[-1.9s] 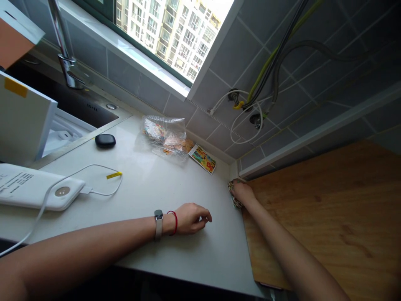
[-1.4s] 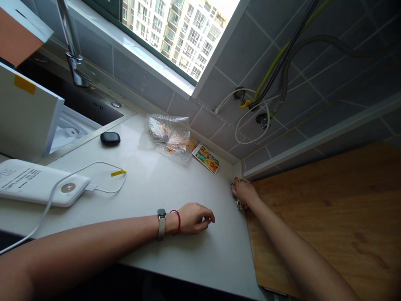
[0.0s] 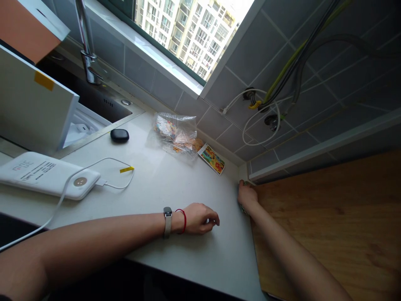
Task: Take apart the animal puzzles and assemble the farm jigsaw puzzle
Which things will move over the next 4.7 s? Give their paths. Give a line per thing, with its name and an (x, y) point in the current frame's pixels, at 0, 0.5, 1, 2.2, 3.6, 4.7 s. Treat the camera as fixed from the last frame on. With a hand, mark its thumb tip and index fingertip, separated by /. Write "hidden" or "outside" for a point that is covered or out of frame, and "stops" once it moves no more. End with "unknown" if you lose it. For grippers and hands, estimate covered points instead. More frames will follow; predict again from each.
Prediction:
stack of jigsaw pieces: (242, 201) (242, 200) (242, 198) (201, 201) stops
stack of jigsaw pieces: hidden hidden hidden (244, 206) (207, 182) (214, 189)
left hand: (211, 224)/(218, 228) (211, 224)/(218, 227) (212, 223)/(219, 226) (210, 187)/(211, 194) (203, 170)/(205, 175) (209, 181)/(213, 184)
right hand: (243, 193)/(243, 184) (244, 192)/(245, 182) (244, 190)/(245, 181) (243, 213)/(245, 196) (204, 189)/(210, 175) (216, 191)/(218, 181)

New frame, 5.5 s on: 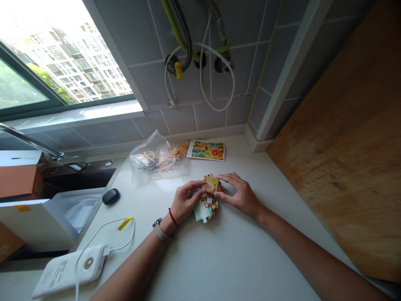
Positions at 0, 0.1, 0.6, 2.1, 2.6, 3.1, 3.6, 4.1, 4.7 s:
yellow and peach jigsaw piece: (212, 183) (212, 183) (213, 188) (225, 181) stops
pink and brown jigsaw piece: hidden hidden hidden (208, 191) (209, 193) (235, 192) (230, 195) stops
left hand: (205, 190)/(205, 184) (206, 190)/(205, 186) (209, 194)/(208, 186) (201, 186)/(201, 187) (203, 189)/(205, 187) (192, 186)/(204, 184) (191, 181)/(202, 185) stops
right hand: (216, 191)/(214, 176) (217, 191)/(214, 175) (220, 186)/(214, 181) (227, 177)/(228, 180) (215, 202)/(211, 184) (232, 185)/(237, 183) (228, 188)/(235, 188) (228, 190)/(228, 188) (229, 191)/(227, 190)

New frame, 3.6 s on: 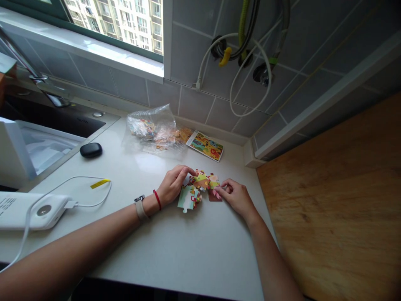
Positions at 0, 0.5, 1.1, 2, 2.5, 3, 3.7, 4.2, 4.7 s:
mint jigsaw piece with red marks: (188, 198) (188, 198) (188, 198) (188, 198) (188, 198) (188, 198) (225, 181) (227, 185) (227, 185)
mint corner jigsaw piece: hidden hidden hidden hidden hidden hidden (189, 196) (189, 196) (196, 191)
right hand: (216, 187)/(221, 189) (215, 189)/(215, 188) (216, 191)/(214, 189) (238, 227)/(240, 214) unknown

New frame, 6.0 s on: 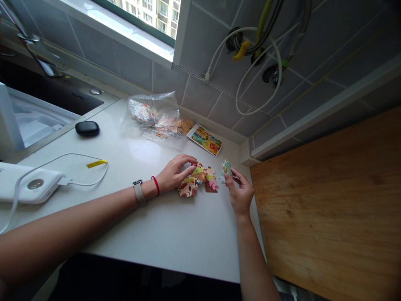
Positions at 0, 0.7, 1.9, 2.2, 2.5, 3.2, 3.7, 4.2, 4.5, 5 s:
stack of jigsaw pieces: (187, 188) (191, 187) (186, 182) (187, 185) (189, 189) (193, 200) (191, 200) (188, 197) (188, 197) (190, 194)
stack of jigsaw pieces: (198, 173) (200, 169) (192, 162) (192, 163) (183, 160) stops
mint corner jigsaw piece: (226, 169) (210, 190) (194, 206) (194, 206) (194, 206) (194, 206) (194, 206) (195, 204) (197, 204) (201, 218)
pink and brown jigsaw piece: hidden hidden (186, 181) (196, 181) (218, 183) (216, 188) (216, 190) hidden hidden hidden
left hand: (195, 166)/(198, 165) (196, 194)/(206, 185) (192, 162)/(198, 160) (193, 163)/(199, 165) (201, 203)/(208, 194) (201, 208)/(205, 197) (197, 209)/(205, 197) (189, 222)/(201, 194) (190, 219)/(200, 195) (190, 200)/(205, 192)
right hand: (226, 175)/(230, 168) (212, 201)/(212, 186) (185, 191)/(185, 177) (199, 186)/(199, 175) (223, 187)/(224, 179) (222, 192)/(220, 180) (215, 194)/(214, 184) (198, 211)/(200, 194) (198, 220)/(198, 200) (201, 208)/(200, 195)

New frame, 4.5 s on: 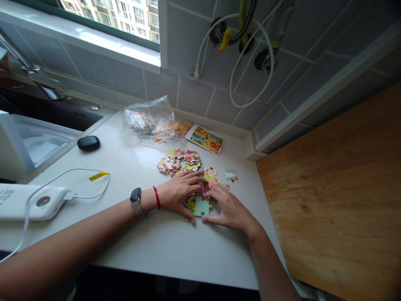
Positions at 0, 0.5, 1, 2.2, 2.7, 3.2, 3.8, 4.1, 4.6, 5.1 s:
stack of jigsaw pieces: (192, 201) (192, 197) (189, 200) (154, 211) stops
stack of jigsaw pieces: (180, 162) (180, 162) (180, 162) (180, 162) (183, 161) (174, 156) (166, 157) (163, 157) stops
mint corner jigsaw piece: (202, 207) (207, 222) stops
mint jigsaw piece with red stripe: hidden hidden hidden hidden hidden (195, 173) (194, 176) (197, 176) (202, 177) (205, 176)
orange and red jigsaw piece: hidden hidden hidden hidden hidden hidden hidden (195, 172) (207, 167) (200, 171)
left hand: (195, 223)/(203, 197) (193, 203)/(207, 194) (196, 194)/(203, 192) (188, 179)/(192, 181) (184, 179)/(199, 175) (179, 171)/(190, 168) (187, 176)/(197, 165) (192, 172)/(189, 165) (198, 188)/(202, 174) (200, 175)/(199, 160)
right hand: (203, 224)/(202, 202) (205, 211)/(203, 197) (204, 213)/(200, 193) (203, 207)/(206, 200) (206, 196)/(206, 195) (206, 196)/(201, 185) (192, 183)/(193, 164) (195, 183)/(194, 170) (206, 174)/(207, 165) (207, 178)/(201, 164)

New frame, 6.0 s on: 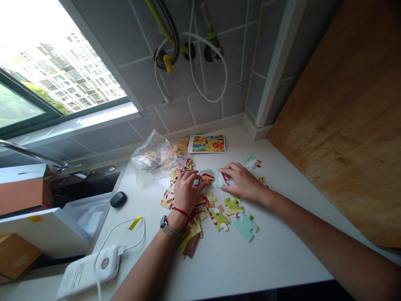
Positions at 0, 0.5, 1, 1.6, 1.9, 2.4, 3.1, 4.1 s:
orange and red jigsaw piece: (206, 177) (209, 178) (210, 179) (210, 179) (211, 179) (211, 180) (211, 179) (213, 185)
left hand: (206, 181)/(202, 179) (208, 183)/(204, 182) (209, 184)/(205, 183) (210, 184)/(205, 184) (211, 183)/(205, 184) (211, 184)/(205, 185) (211, 183)/(206, 184) (213, 190)/(216, 182)
right hand: (222, 187)/(216, 171) (223, 170)/(225, 169) (222, 172)/(220, 168) (223, 173)/(222, 165) (221, 173)/(224, 167) (220, 175)/(225, 169) (221, 171)/(224, 163) (219, 185)/(215, 180)

